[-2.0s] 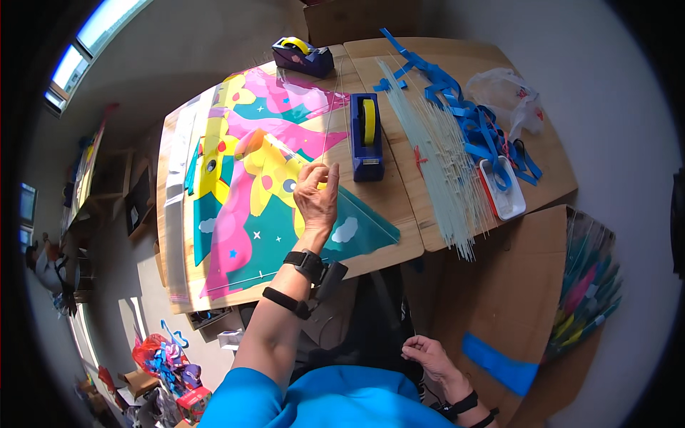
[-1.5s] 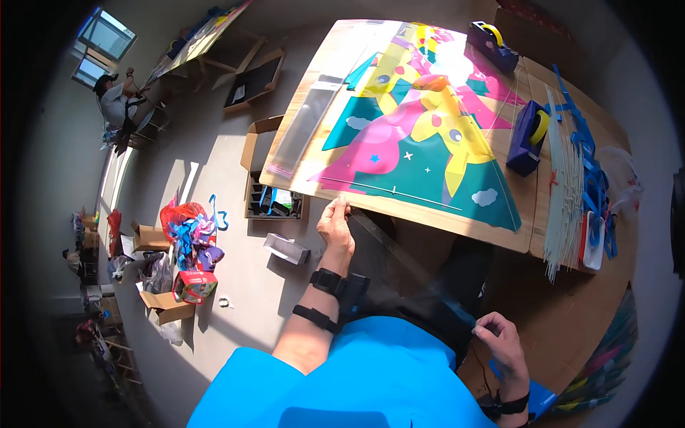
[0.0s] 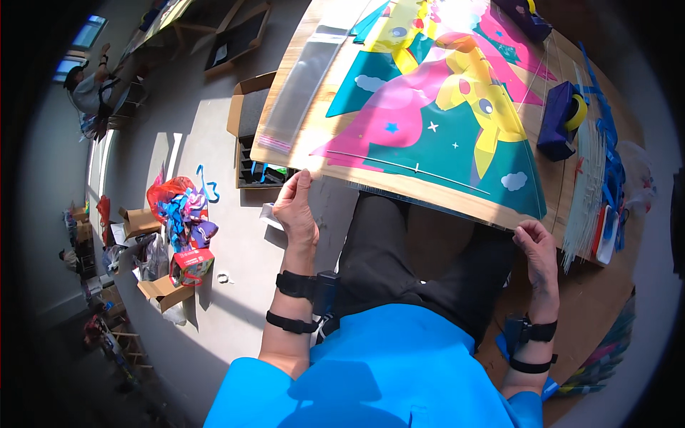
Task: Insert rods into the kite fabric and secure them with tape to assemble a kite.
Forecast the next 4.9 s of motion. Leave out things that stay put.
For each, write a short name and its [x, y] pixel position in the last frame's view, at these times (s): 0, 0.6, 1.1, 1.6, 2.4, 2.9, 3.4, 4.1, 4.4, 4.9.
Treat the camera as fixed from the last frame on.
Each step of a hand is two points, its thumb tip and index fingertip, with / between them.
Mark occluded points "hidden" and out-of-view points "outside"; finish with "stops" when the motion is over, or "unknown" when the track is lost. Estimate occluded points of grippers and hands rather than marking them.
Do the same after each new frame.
long strip of clear tape: [417, 201] [413, 180] [411, 176] stops
left hand: [304, 173]/[304, 171] [306, 152]/[306, 153] [302, 151]/[305, 153] [315, 155]/[317, 154] stops
right hand: [518, 229]/[519, 227] [506, 201]/[513, 196] [503, 198]/[511, 193] [517, 208]/[523, 204] [509, 201]/[516, 195] [497, 199]/[507, 192] stops

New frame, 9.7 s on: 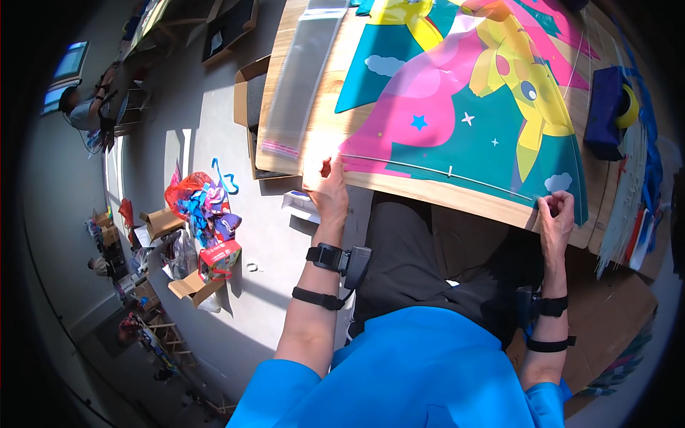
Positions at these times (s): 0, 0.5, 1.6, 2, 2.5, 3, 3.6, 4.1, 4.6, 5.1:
left hand: [338, 153]/[334, 156] [340, 152]/[334, 155] [337, 153]/[326, 148] [338, 148]/[328, 147] [328, 148]/[320, 147] [327, 149]/[319, 146] [337, 155]/[321, 141] [411, 201]/[408, 153] [408, 198]/[402, 150] [414, 197]/[409, 146]
right hand: [543, 199]/[553, 195] [543, 200]/[553, 196] [542, 199]/[552, 194] [541, 200]/[552, 195] [536, 198]/[549, 193] [534, 199]/[548, 194] [523, 203]/[542, 183] [426, 205]/[446, 162] [489, 221]/[528, 186] [473, 215]/[507, 178]

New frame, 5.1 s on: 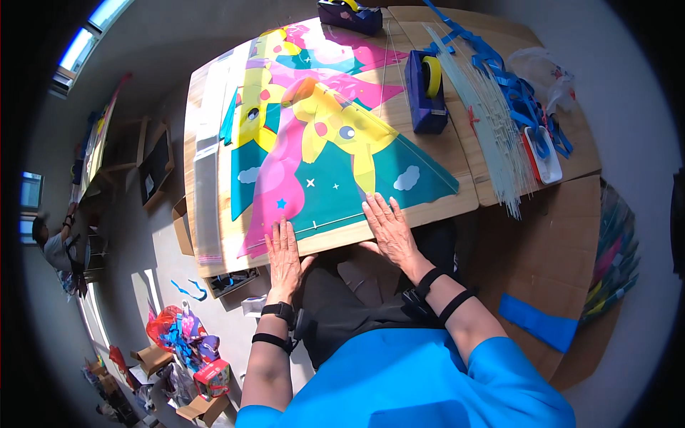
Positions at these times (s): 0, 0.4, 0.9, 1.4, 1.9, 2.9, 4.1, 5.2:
small piece of clear tape: hidden hidden hidden hidden hidden hidden [432, 103] [433, 120]
left hand: [314, 257]/[287, 223] [319, 262]/[284, 226] [297, 261]/[258, 240] [288, 266]/[266, 231] [269, 269]/[258, 239] [269, 270]/[260, 241] [328, 272]/[327, 265] [329, 272]/[327, 268]
right hand: [363, 247]/[366, 204] [362, 255]/[368, 204] [353, 251]/[354, 211] [345, 249]/[345, 207] [293, 273]/[280, 235] [299, 265]/[286, 234] [434, 104]/[435, 110] [434, 120]/[436, 123]

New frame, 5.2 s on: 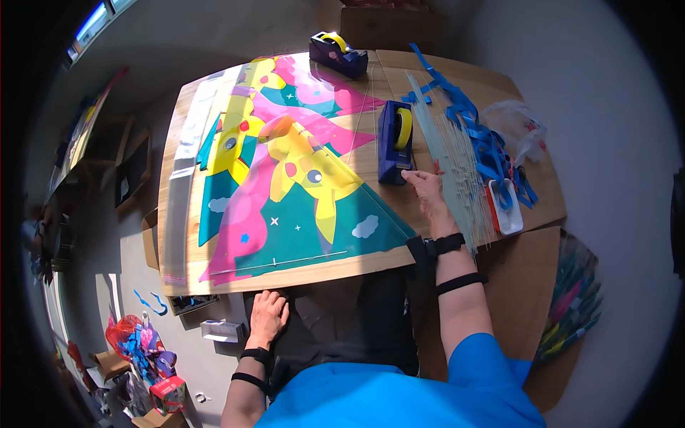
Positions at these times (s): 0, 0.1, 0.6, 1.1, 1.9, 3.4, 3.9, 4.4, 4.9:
small piece of clear tape: [401, 172] [404, 170] [317, 231] [287, 257] [286, 258] stops
left hand: [287, 306]/[286, 301] [288, 305]/[287, 298] [289, 290]/[277, 270] [288, 291]/[284, 272] [285, 290]/[285, 266] [285, 291]/[285, 267] [283, 298]/[280, 272] stops
right hand: [403, 172]/[404, 174] [403, 171]/[407, 173] [324, 229]/[323, 229] [291, 254]/[293, 256] [289, 255]/[292, 257] [287, 255]/[299, 247] [344, 216]/[349, 212] [409, 153]/[408, 163] [408, 153]/[406, 159]

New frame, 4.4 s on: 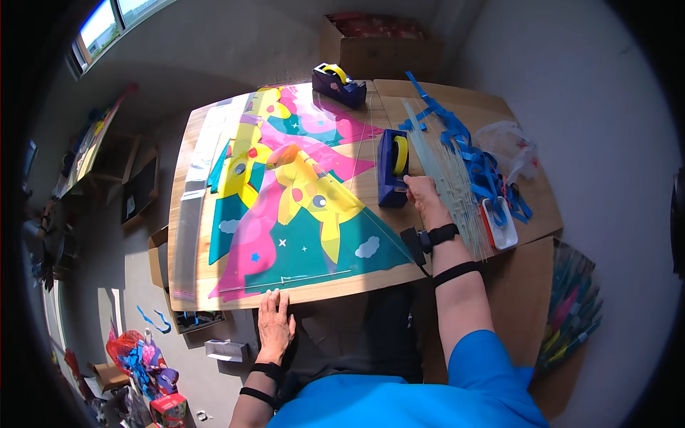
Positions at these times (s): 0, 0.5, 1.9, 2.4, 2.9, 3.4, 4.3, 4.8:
small piece of clear tape: hidden [409, 175] [331, 250] [283, 277] stops
left hand: [292, 317]/[288, 292] [294, 318]/[288, 292] [288, 312]/[279, 291] [290, 310]/[282, 289] [279, 310]/[279, 286] [279, 308]/[283, 285] unknown
right hand: [407, 176]/[407, 185] [407, 175]/[405, 181] [344, 250]/[336, 250] [298, 281]/[287, 279] [297, 281]/[287, 279] [298, 281]/[287, 279] [285, 275]/[294, 261] [287, 266]/[294, 258]

